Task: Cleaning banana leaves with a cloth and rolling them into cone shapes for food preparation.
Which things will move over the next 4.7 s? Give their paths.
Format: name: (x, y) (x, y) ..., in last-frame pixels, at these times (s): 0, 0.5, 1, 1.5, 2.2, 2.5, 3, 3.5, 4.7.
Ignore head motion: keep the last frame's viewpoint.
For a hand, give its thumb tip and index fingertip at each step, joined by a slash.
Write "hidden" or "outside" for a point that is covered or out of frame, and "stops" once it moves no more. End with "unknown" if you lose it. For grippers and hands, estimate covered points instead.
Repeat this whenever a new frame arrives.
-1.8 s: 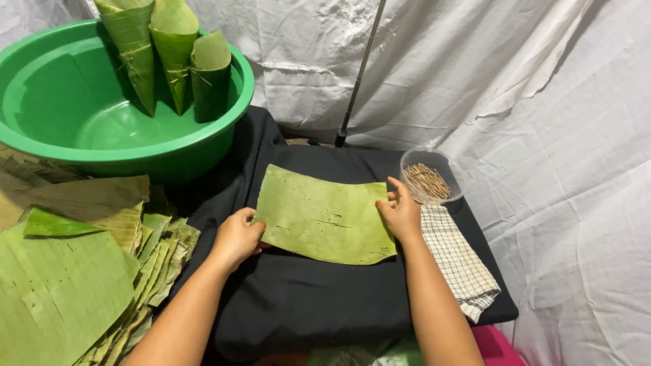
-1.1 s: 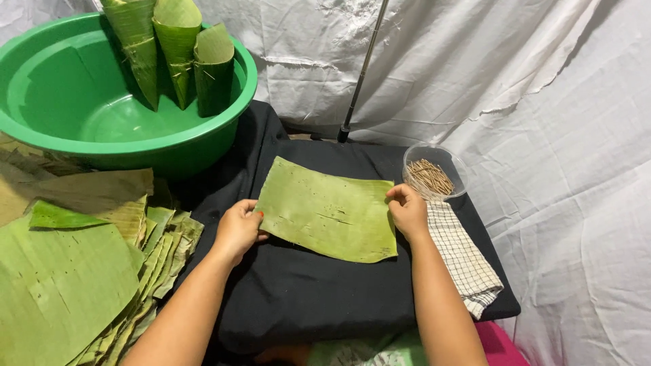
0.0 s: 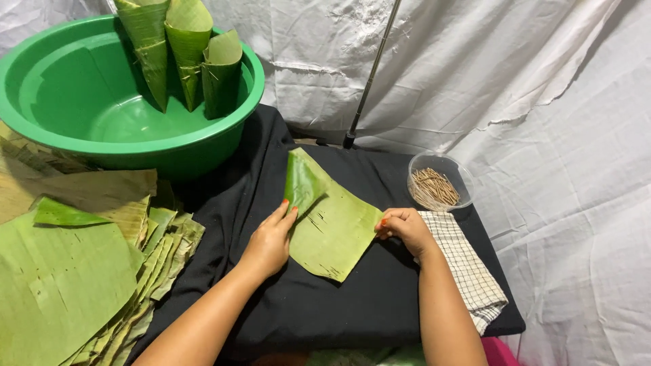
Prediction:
green banana leaf piece: (328, 219) (331, 220) (329, 225) (323, 217) (328, 204) (331, 212) (327, 212) (312, 202) (338, 215)
left hand: (282, 233)/(295, 209) (282, 230)/(298, 212) (280, 233)/(297, 212) (279, 233)/(296, 213) (296, 224)/(301, 215) (295, 229)/(302, 223) (293, 229)/(299, 224) (267, 210)/(276, 210) (309, 252)/(307, 249)
right hand: (382, 222)/(378, 228) (384, 221)/(376, 203) (371, 246)/(361, 231) (362, 244)/(361, 236) (368, 202)/(372, 226) (394, 185)/(357, 206) (356, 192)/(336, 202) (347, 214)/(349, 215) (350, 224)/(371, 231)

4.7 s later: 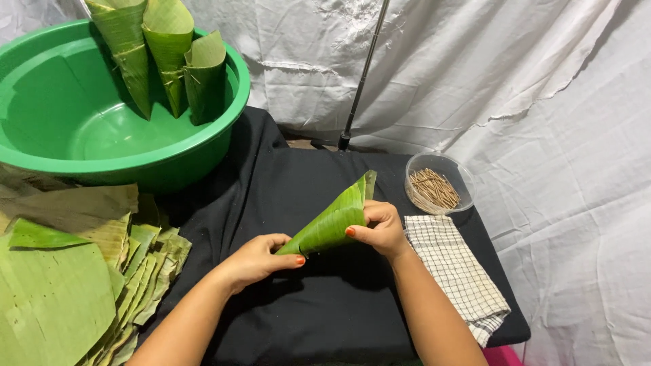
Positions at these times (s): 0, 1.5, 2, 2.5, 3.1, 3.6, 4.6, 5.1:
green banana leaf piece: (332, 222) (319, 228) (324, 231) (324, 230) (324, 232) (325, 226) (323, 237) (322, 234)
left hand: (302, 262)/(300, 257) (284, 266)/(303, 260) (300, 267)/(309, 287) (295, 252)/(308, 285) (300, 246)/(317, 250) (306, 242)/(308, 233) (307, 295)/(323, 259) (297, 288)/(321, 272)
right hand: (344, 231)/(366, 238) (342, 233)/(343, 229) (343, 250)/(354, 247) (339, 273)/(329, 236) (336, 259)/(336, 249) (328, 256)/(328, 234) (347, 223)/(340, 233) (357, 246)/(352, 251)

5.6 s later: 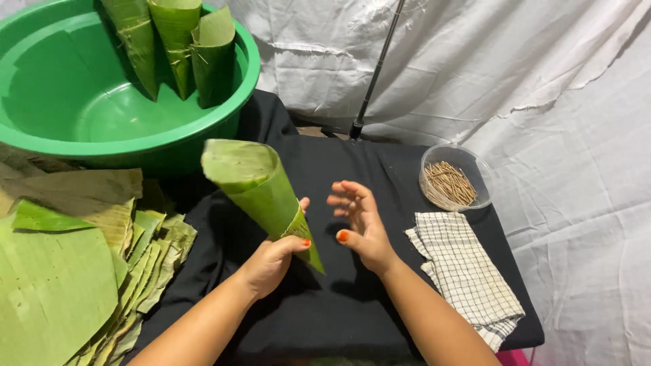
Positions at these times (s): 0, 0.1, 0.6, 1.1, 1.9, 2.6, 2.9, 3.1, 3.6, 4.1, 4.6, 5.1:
green banana leaf piece: (264, 195) (261, 195) (277, 190) (290, 233) (293, 233) (297, 226) (296, 225) (296, 224) (379, 177) (404, 174) (395, 174) (396, 174)
left hand: (308, 242)/(317, 216) (312, 234)/(320, 224) (306, 234)/(285, 199) (304, 254)/(292, 241) (294, 228)/(294, 226) (299, 229)/(293, 222) (297, 229)/(291, 222) (297, 231)/(290, 223) (395, 179)/(379, 179) (419, 175)/(400, 177) (411, 175)/(395, 178) (412, 177)/(397, 178)
right hand: (335, 238)/(343, 183) (324, 244)/(332, 192) (329, 231)/(331, 203) (333, 245)/(326, 226) (318, 222)/(314, 221) (314, 236)/(305, 235) (320, 235)/(307, 236) (321, 246)/(315, 243) (488, 184)/(484, 181) (449, 184)/(444, 182) (428, 189)/(433, 183) (451, 187)/(450, 183)

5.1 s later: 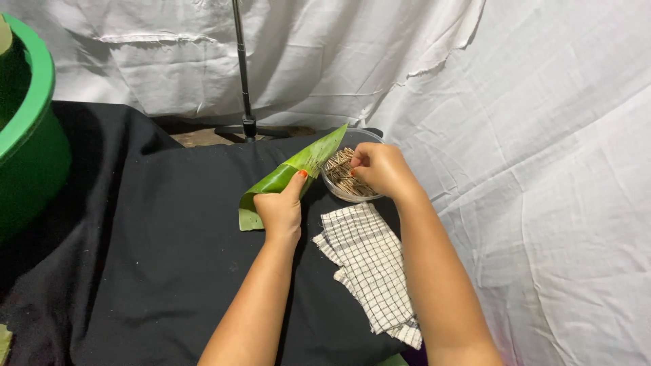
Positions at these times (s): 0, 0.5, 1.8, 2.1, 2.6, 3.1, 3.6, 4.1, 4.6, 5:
small wooden toothpick: (351, 171) (313, 173) (310, 170) (309, 170) (316, 163) stops
right hand: (357, 174)/(355, 170) (323, 171)/(316, 172) (319, 172)/(312, 170) (318, 173)/(312, 169) (319, 164)/(319, 162) (320, 162)/(321, 162) (319, 165)/(318, 166) (323, 164)/(321, 159) (322, 164)/(322, 164) (317, 164)/(321, 163)

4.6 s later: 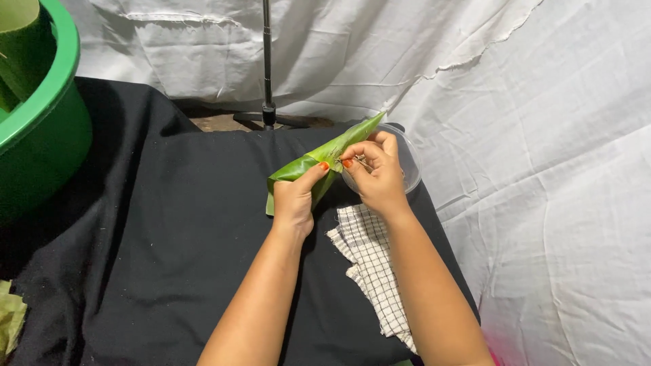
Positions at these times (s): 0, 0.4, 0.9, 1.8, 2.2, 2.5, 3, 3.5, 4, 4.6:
green banana leaf piece: (316, 162) (319, 161) (319, 161) (322, 162) (325, 161) (342, 171) (351, 152) (296, 126) (346, 115) (391, 142)
left hand: (327, 166)/(318, 163) (326, 169)/(318, 162) (326, 167)/(319, 164) (329, 167)/(321, 162) (332, 168)/(325, 161) (329, 162)/(334, 161) (285, 150)/(294, 144) (325, 156)/(324, 145) (325, 161)/(323, 140) (354, 179)/(363, 177)
right hand: (343, 159)/(343, 158) (339, 158)/(343, 158) (340, 159)/(345, 160) (345, 162)/(346, 158) (352, 158)/(355, 153) (386, 141)/(398, 115) (410, 133)/(461, 116) (352, 155)/(376, 169) (392, 138)/(376, 126) (452, 132)/(402, 113)

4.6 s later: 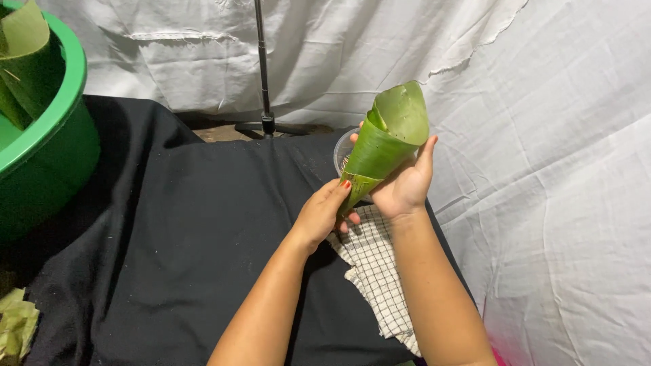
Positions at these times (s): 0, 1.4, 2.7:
green banana leaf piece: (381, 145) (67, 119) (27, 47)
left hand: (348, 182)/(358, 180) outside outside/(1, 24)
right hand: (437, 133)/(389, 117) (180, 52)/(102, 35) (70, 28)/outside

